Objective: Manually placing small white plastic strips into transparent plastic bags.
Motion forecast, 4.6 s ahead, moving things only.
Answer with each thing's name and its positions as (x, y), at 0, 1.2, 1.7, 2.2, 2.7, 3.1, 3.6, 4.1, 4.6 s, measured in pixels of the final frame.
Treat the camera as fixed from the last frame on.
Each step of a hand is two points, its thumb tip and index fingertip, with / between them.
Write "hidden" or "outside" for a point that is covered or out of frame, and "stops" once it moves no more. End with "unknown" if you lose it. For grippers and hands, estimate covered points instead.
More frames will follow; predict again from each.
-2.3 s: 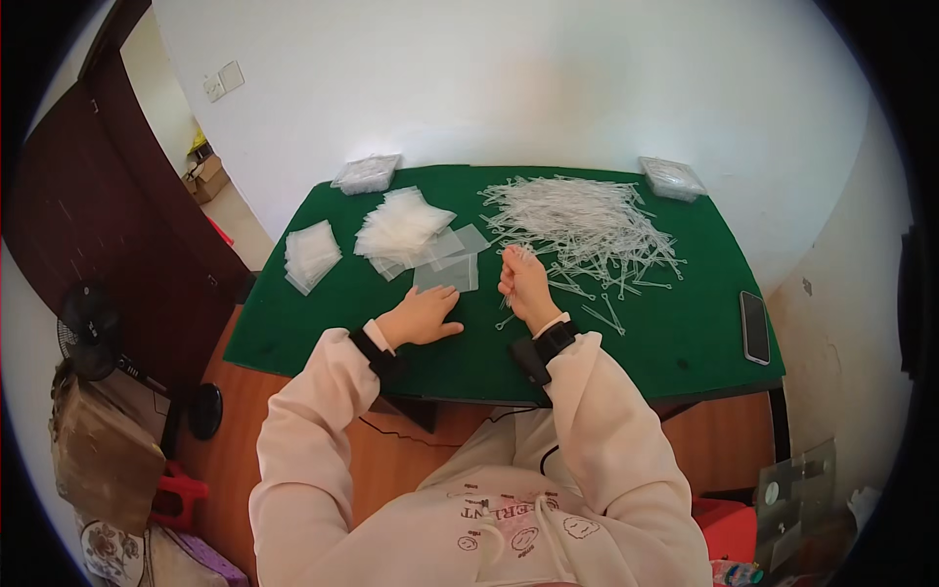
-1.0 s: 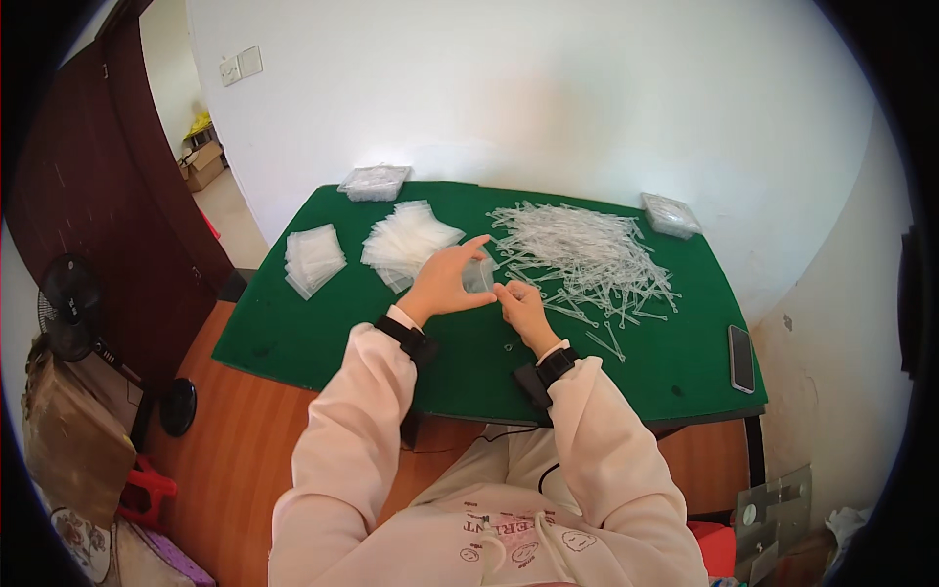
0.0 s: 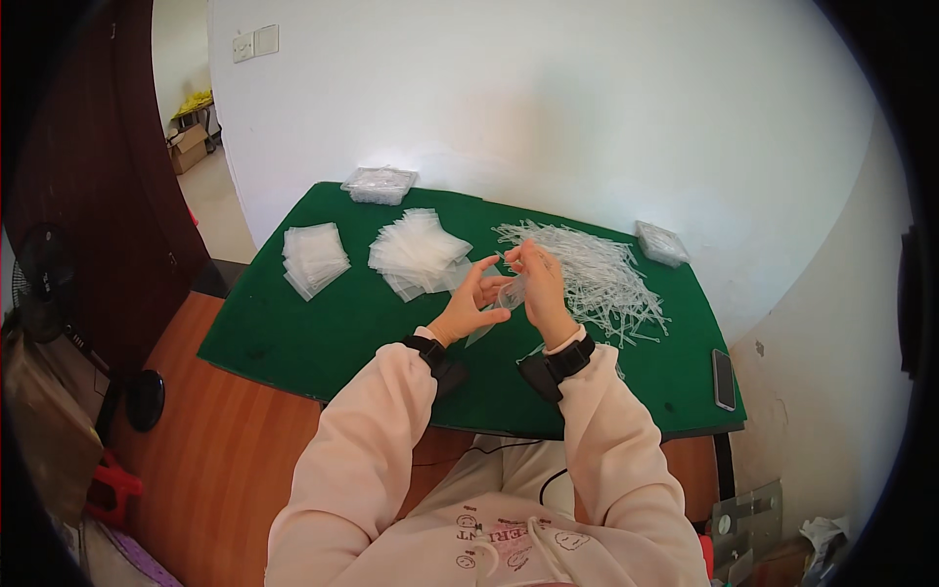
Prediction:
transparent zip bag: (496, 305) (494, 317) (476, 301) (488, 298) (489, 331) (492, 342) (493, 342) (500, 342) (497, 335)
small bunch of white plastic strips: (509, 291) (501, 303) (483, 303) (487, 310) (489, 341) (491, 349) (492, 348) stops
left hand: (508, 315)/(499, 258) (494, 299)/(505, 265) (454, 264)/(484, 255) (489, 301)/(492, 295) (497, 309)/(495, 314) (493, 310)/(489, 312) (490, 311)/(484, 312) (487, 310)/(482, 310) (479, 307)/(474, 306)
right hand: (531, 240)/(515, 259) (505, 269)/(498, 272) (493, 313)/(489, 313) (497, 312)/(499, 310) (501, 311)/(501, 313) (501, 309)/(502, 315) (506, 307)/(506, 311) (511, 308)/(515, 306) (519, 310)/(525, 313)

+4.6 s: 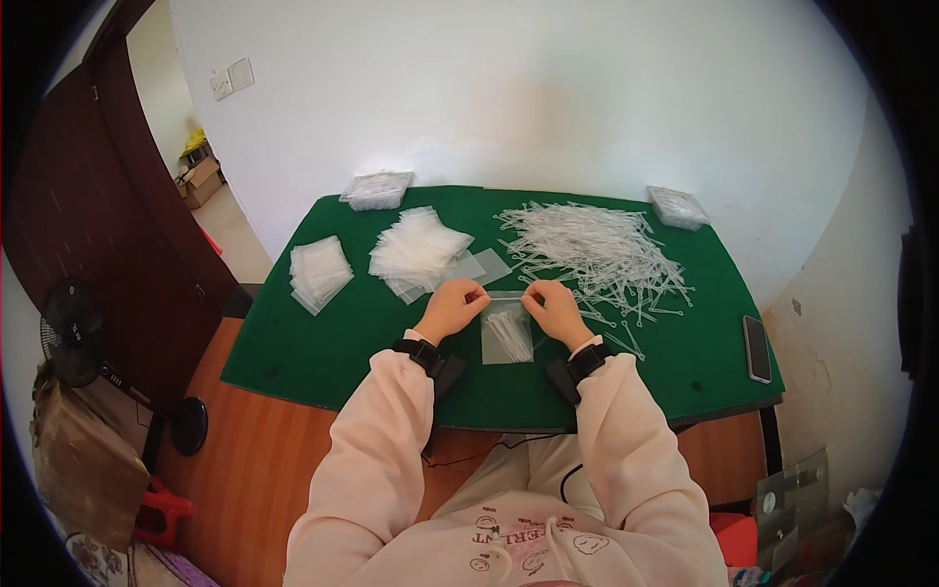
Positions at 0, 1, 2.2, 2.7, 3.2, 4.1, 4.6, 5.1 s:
transparent zip bag: (506, 327) (500, 333) (501, 348) (505, 335) (510, 344) (497, 333) (512, 345) (506, 337)
small bunch of white plastic strips: (508, 335) (499, 337) (500, 354) (502, 341) (507, 350) (495, 340) (509, 351) (503, 343)
left hand: (484, 301)/(480, 300) (491, 301)/(494, 302) (498, 311)/(494, 314) (486, 311)/(479, 310) (494, 315)/(489, 312) (487, 305)/(481, 303) (498, 315)/(493, 313) (484, 311)/(479, 310)
right hand: (527, 299)/(533, 301) (525, 291)/(524, 296) (510, 308)/(515, 310) (519, 300)/(524, 300) (510, 315)/(514, 313) (514, 305)/(518, 304) (507, 314)/(510, 314) (517, 308)/(521, 307)

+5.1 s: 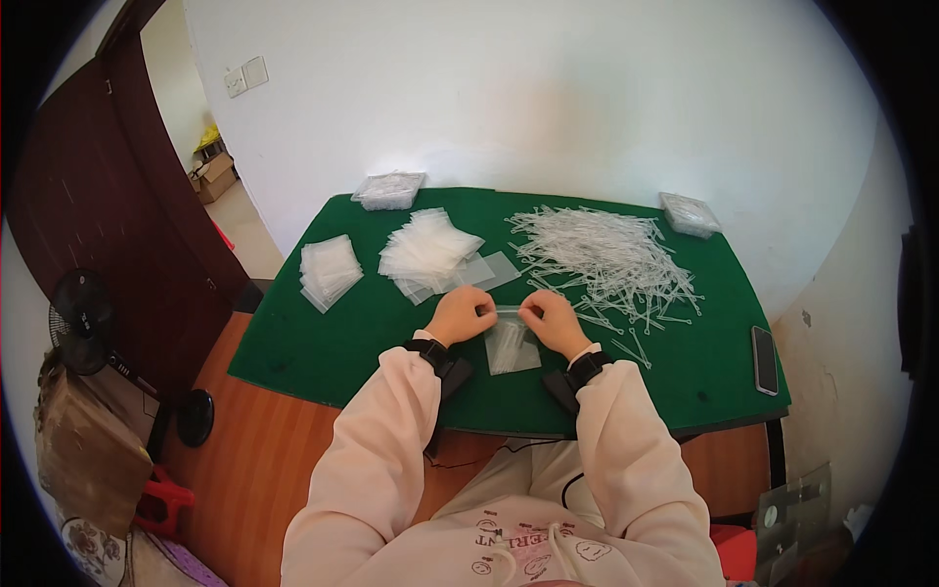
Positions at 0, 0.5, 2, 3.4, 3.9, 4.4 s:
left hand: (491, 314)/(486, 313) (491, 312)/(488, 311) (489, 312)/(485, 311) (499, 305)/(508, 305) (510, 319)/(508, 323) (506, 311)/(506, 316)

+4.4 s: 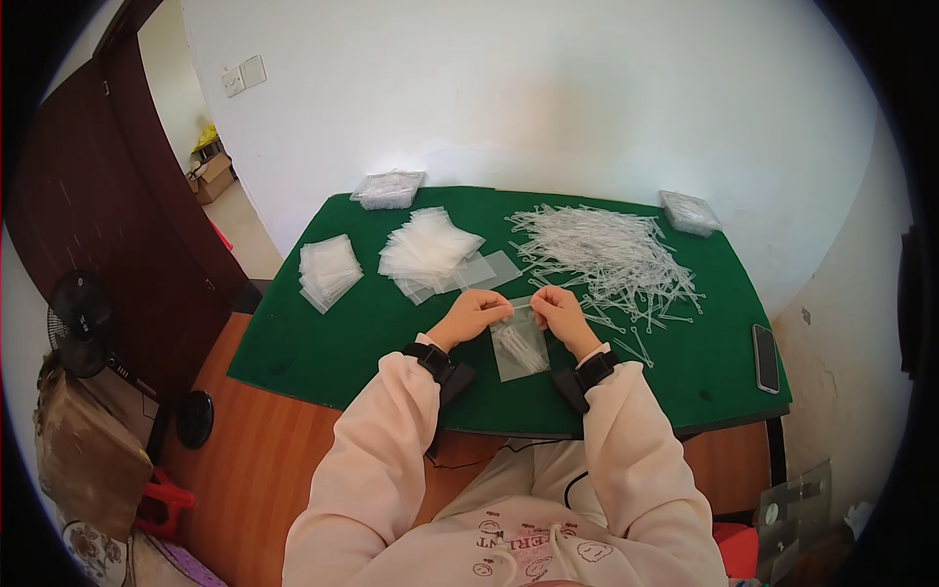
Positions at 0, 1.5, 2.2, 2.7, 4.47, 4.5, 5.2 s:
transparent zip bag: (518, 339) (477, 326) (340, 279) (333, 265) (326, 273) stops
small bunch of white plastic strips: (518, 346) (485, 329) (342, 283) hidden hidden hidden hidden
left hand: (509, 310)/(509, 315) (452, 299)/(450, 306) (341, 295)/(311, 269) (351, 290)/(324, 257) (493, 286)/(491, 276) stops
right hand: (531, 301)/(533, 307) (517, 316)/(521, 322) (516, 318)/(521, 324) (510, 331)/(515, 330) (565, 307)/(569, 290) (562, 305)/(567, 289) (557, 303)/(567, 283)

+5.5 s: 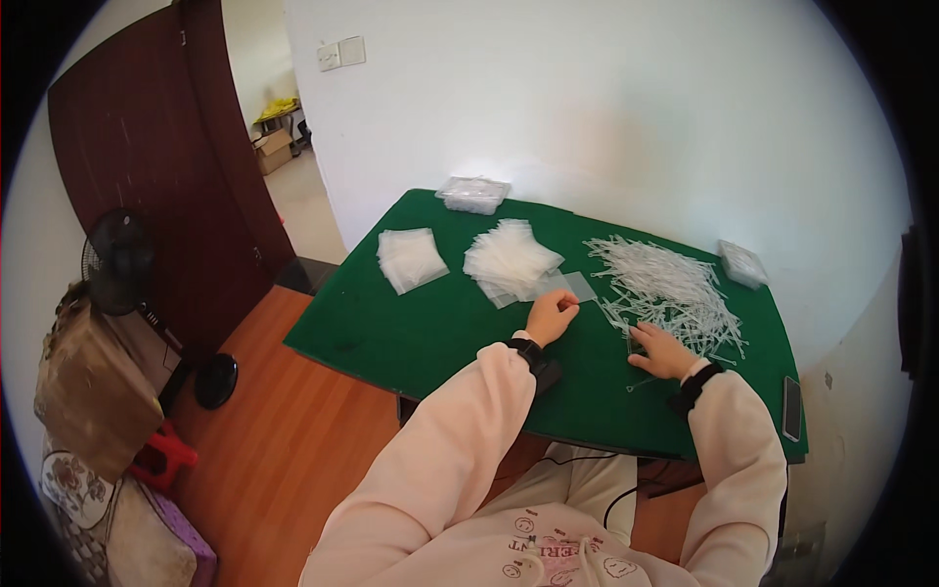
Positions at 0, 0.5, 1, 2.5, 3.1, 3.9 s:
left hand: (575, 307)/(574, 301) (578, 309)/(577, 306) (577, 312)/(576, 309) (582, 323)/(580, 319) stops

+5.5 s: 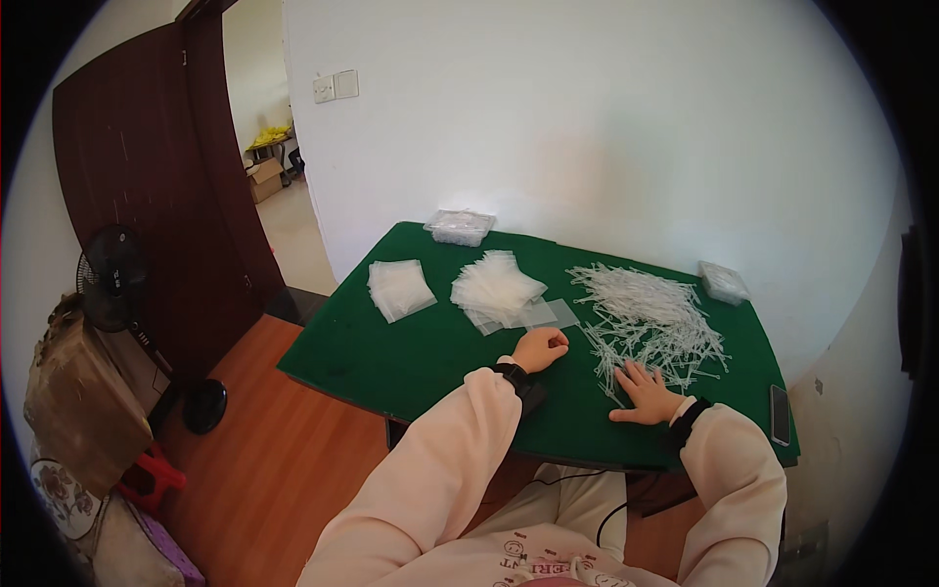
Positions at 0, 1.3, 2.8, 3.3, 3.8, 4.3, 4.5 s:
pile of white plastic strips: (648, 317) (647, 320) (661, 334) stops
right hand: (612, 421)/(618, 373) (617, 420)/(617, 417) unknown

